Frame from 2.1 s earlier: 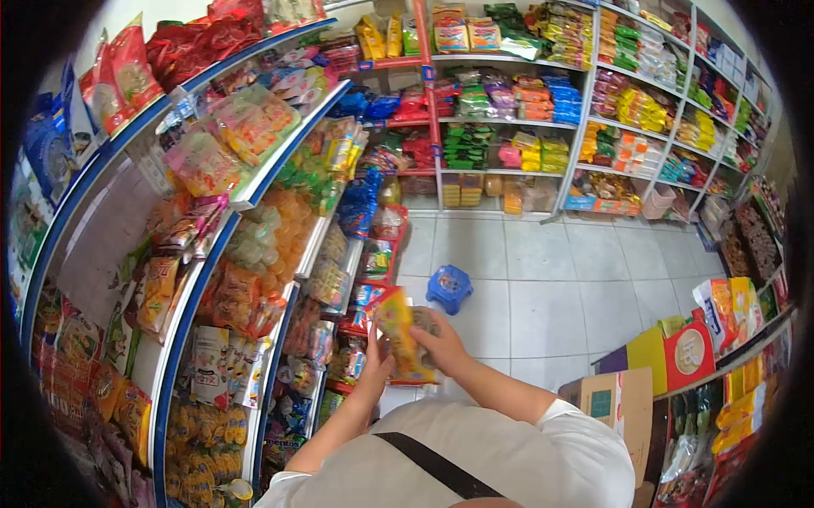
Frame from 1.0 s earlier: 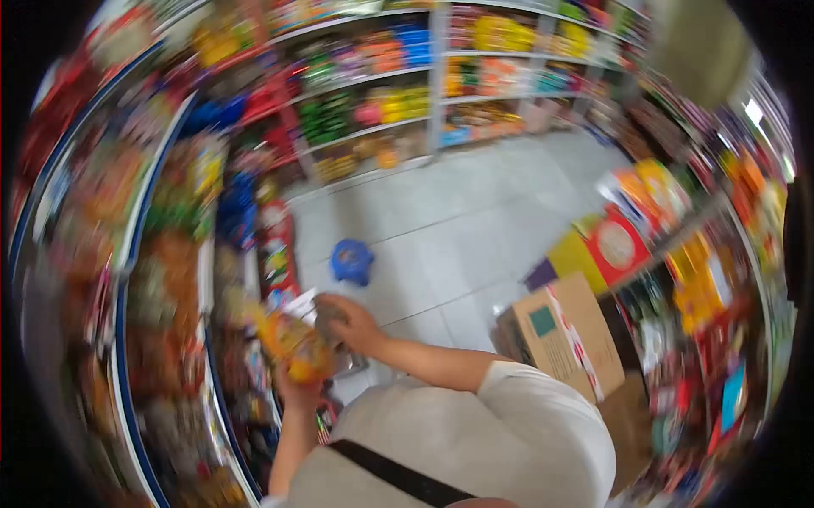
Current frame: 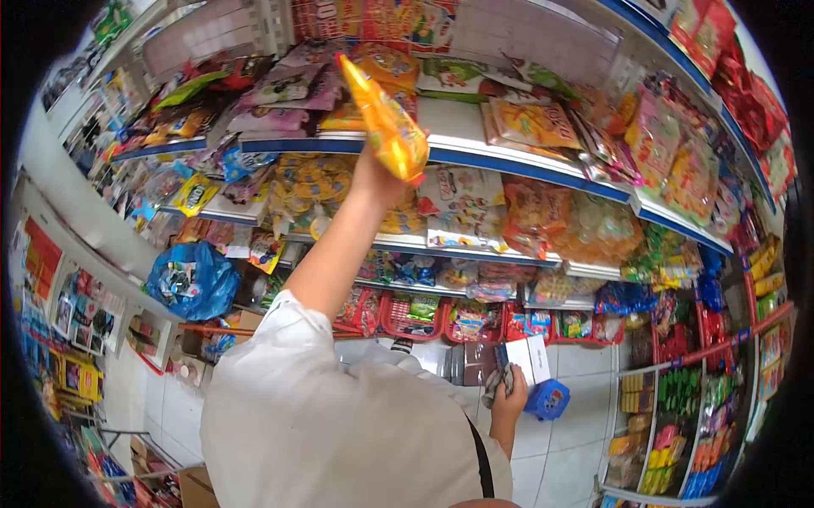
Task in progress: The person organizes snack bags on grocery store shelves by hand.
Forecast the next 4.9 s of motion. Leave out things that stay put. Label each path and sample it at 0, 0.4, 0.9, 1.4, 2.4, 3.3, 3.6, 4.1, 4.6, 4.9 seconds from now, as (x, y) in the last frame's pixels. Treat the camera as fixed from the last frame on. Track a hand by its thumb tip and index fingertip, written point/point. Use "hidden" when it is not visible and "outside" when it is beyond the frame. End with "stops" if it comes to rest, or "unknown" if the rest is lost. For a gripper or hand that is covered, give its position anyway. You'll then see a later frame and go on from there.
yellow-orange snack bag: (385, 122) (419, 30) (450, 106) (445, 103) hidden hidden hidden hidden hidden hidden
gray cleaning cloth: (497, 384) (505, 396) (503, 364) (529, 420) (564, 507) hidden hidden hidden hidden hidden
left hand: (375, 121)/(408, 116) (416, 58)/(398, 45) (478, 142)/(471, 115) (490, 215)/(502, 193) (594, 507)/(603, 504) unknown
right hand: (504, 386)/(515, 366) (507, 397)/(518, 380) (503, 368)/(507, 351) (482, 332)/(487, 321) outside/(576, 504) unknown

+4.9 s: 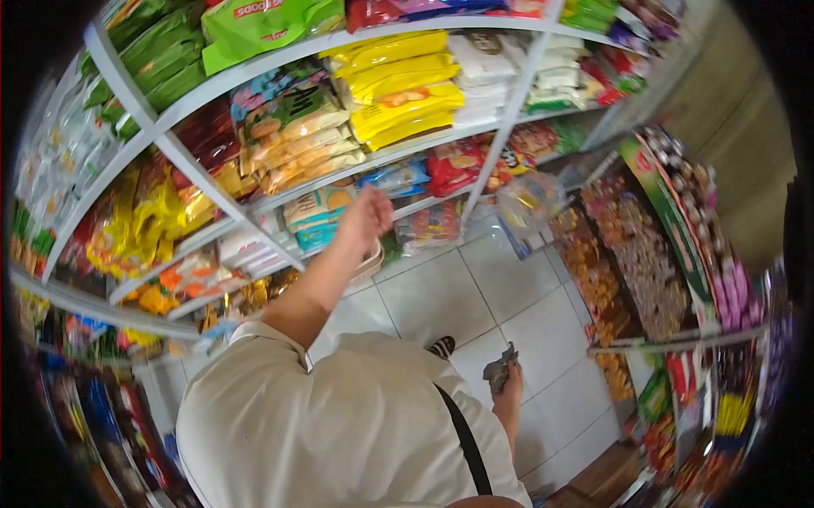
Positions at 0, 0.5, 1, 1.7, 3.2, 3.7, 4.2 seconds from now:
gray cleaning cloth: (500, 370) (514, 241) (477, 236) (395, 225) (350, 354) (387, 353) (395, 323)
cream and green An rice cracker bag: (290, 114) (281, 127) (297, 157) (409, 246) (392, 363) (388, 344) (391, 357)
left hand: (364, 187)/(380, 196) (272, 138)/(294, 141) (292, 165)/(304, 158) (457, 228)/(449, 226) (447, 351)/(451, 340) (441, 320)/(438, 315) (434, 342)/(426, 331)
right hand: (511, 362)/(511, 356) (517, 225)/(513, 221) (453, 186)/(445, 185) (425, 227)/(404, 224) (385, 335)/(364, 344) (398, 334)/(389, 351) (398, 310)/(386, 324)

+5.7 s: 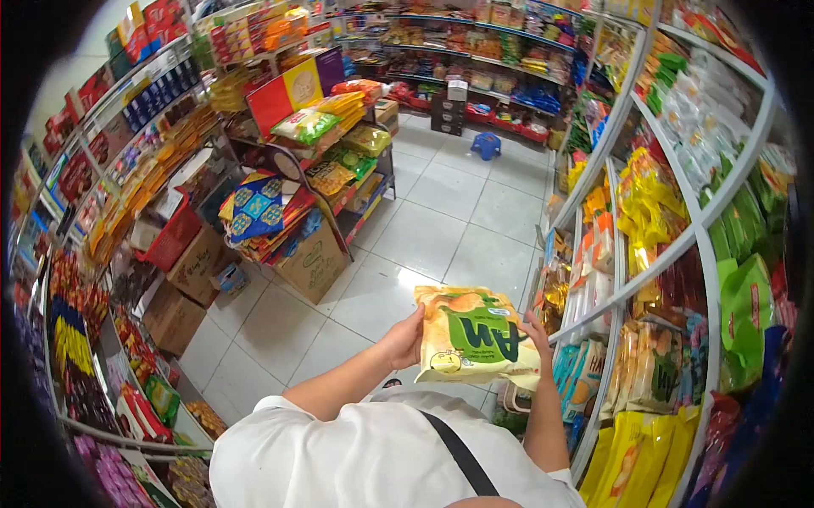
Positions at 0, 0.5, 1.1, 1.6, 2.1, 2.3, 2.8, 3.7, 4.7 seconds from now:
gray cleaning cloth: hidden (525, 366) (514, 307) (520, 313) (525, 322) (470, 333) hidden hidden (427, 325)
cream and green An rice cracker bag: (473, 338) (480, 339) (454, 320) (477, 336) (480, 342) (461, 316) (483, 310) (457, 334) (669, 354)
left hand: (426, 307)/(450, 318) (445, 380)/(464, 330) (457, 366)/(466, 337) (461, 384)/(475, 358) (461, 387)/(472, 366) (456, 364)/(464, 345) (447, 364)/(461, 338) (437, 335)/(460, 348) (422, 320)/(431, 315)
right hand: (515, 345)/(520, 325) (539, 337)/(548, 322) (509, 316)/(511, 302) (516, 312)/(520, 298) (526, 316)/(529, 306) (479, 338)/(481, 326) (532, 323)/(529, 313) (491, 357)/(490, 328) (659, 360)/(669, 349)

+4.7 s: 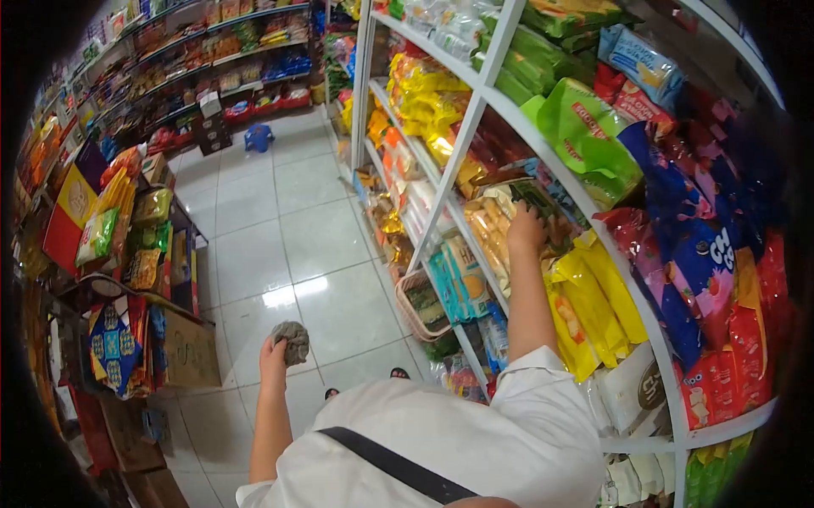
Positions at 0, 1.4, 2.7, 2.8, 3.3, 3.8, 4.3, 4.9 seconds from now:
gray cleaning cloth: (291, 342) (293, 338) (343, 340) (357, 322) hidden hidden hidden (350, 312)
blue Choco Cones bag: (693, 241) (346, 300) (300, 314) (300, 308) (339, 327) (351, 316) (355, 266) (286, 262)
left hand: (283, 341)/(287, 331) (274, 329)/(292, 325) (306, 330)/(325, 329) (296, 327)/(301, 323) (341, 345)/(357, 337) (356, 349)/(369, 333) (390, 361)/(345, 314) (325, 337)/(323, 322)
right hand: (519, 219)/(522, 204) (347, 302)/(328, 313) (348, 333)/(344, 319) (358, 314)/(357, 301) (346, 321)/(332, 310) (373, 318)/(363, 326) (384, 293)/(364, 286) (343, 330)/(347, 302)

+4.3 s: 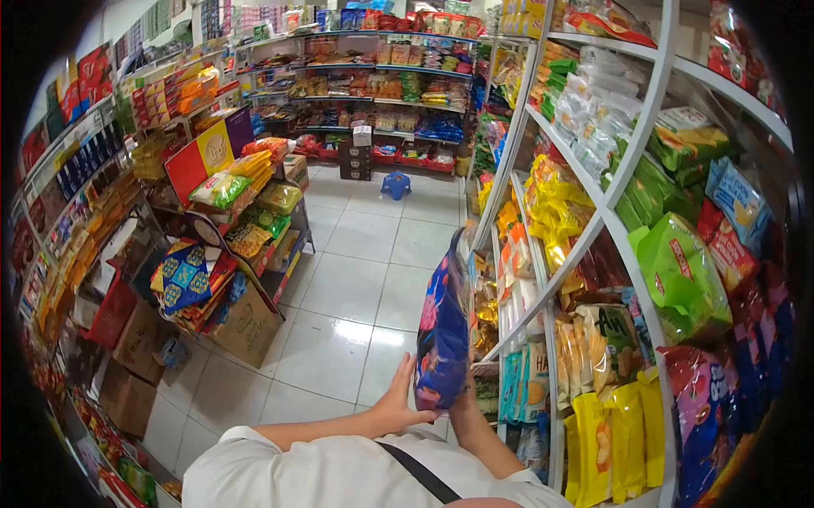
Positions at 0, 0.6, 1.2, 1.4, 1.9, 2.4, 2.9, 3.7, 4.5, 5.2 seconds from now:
gray cleaning cloth: hidden (426, 360) (402, 367) (394, 370) (374, 375) (422, 344) (433, 349) (446, 342) (457, 331) (448, 335)
blue Choco Cones bag: (444, 330) (384, 299) (404, 335) (419, 343) (367, 330) (366, 345) (369, 352) (385, 358) (397, 379) (386, 372)
left hand: (435, 414)/(419, 362) (392, 372)/(397, 360) (375, 384)/(391, 380) (381, 379)/(393, 380) (363, 362)/(385, 367) (365, 364)/(384, 370) (365, 365)/(383, 371) (361, 369)/(380, 374) (377, 367)/(394, 372) (370, 380)/(386, 384)
right hand: (459, 361)/(444, 348) (412, 372)/(427, 351) (473, 351)/(471, 341) (459, 354)/(450, 345) (379, 384)/(374, 356) (422, 352)/(422, 331) (435, 355)/(432, 338) (446, 352)/(454, 331) (450, 351)/(449, 333) (459, 349)/(442, 332)

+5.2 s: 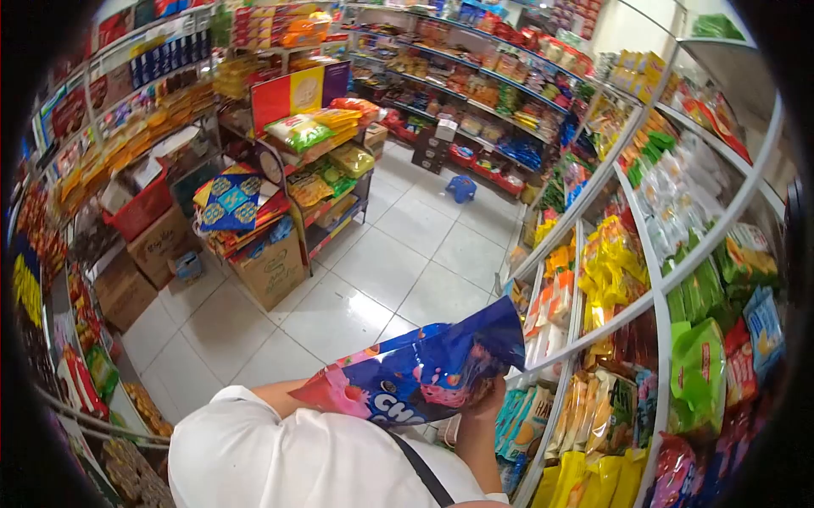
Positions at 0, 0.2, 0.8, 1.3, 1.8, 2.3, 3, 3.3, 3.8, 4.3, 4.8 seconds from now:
gray cleaning cloth: (500, 358) (500, 359) (474, 368) (454, 374) (423, 406) (427, 372) (398, 343) (426, 369) (383, 326) (357, 335) (373, 333)
blue Choco Cones bag: (420, 371) (452, 392) (415, 393) (410, 395) (398, 399) (398, 400) (412, 399) (410, 382) (404, 384) (442, 387) (589, 363)
left hand: (399, 373)/(409, 380) (393, 343)/(403, 343) (421, 400)/(429, 376) (414, 389)/(421, 382) (401, 386)/(409, 380) (407, 402)/(415, 399) (404, 374)/(409, 359) (411, 391)/(431, 383) (383, 341)/(393, 328) (354, 338)/(363, 325) (366, 328)/(375, 318)
right hand: (500, 373)/(489, 352) (515, 383)/(513, 365) (429, 400)/(438, 381) (465, 379)/(458, 370) (436, 390)/(435, 393) (449, 363)/(430, 361) (434, 389)/(436, 381) (441, 384)/(444, 367) (434, 400)/(431, 381) (485, 400)/(486, 384) (632, 412)/(636, 397)

